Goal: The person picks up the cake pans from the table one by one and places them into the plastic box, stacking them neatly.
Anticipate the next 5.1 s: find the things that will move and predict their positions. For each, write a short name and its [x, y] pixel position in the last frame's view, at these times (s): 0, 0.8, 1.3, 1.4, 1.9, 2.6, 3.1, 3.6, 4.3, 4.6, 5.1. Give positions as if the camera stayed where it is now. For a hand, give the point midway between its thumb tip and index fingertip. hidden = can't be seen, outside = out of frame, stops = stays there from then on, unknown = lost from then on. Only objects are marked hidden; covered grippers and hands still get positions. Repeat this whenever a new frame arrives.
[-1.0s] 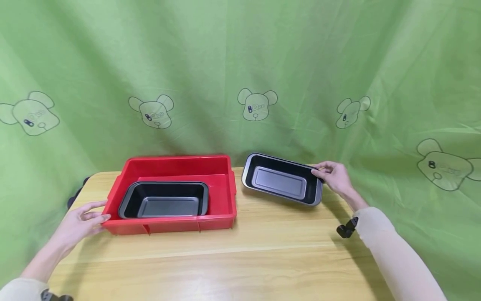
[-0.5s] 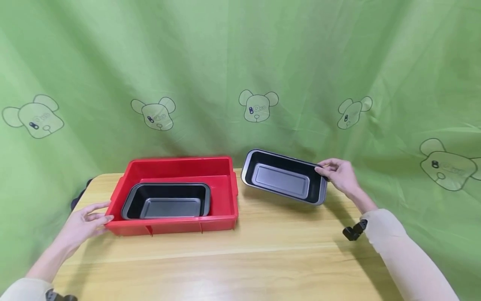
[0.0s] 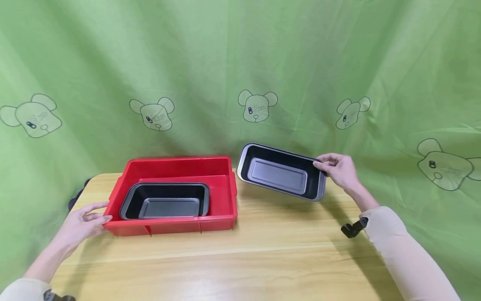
dark metal loaf cake pan: [281, 173] [261, 171] [243, 170] [239, 171] [223, 175] [202, 179] [188, 184] [177, 191] [169, 196] [167, 197] [166, 199]
right hand: [326, 162] [308, 158] [291, 156] [287, 156] [271, 158] [251, 160] [237, 163] [226, 168] [218, 174] [216, 175] [214, 178]

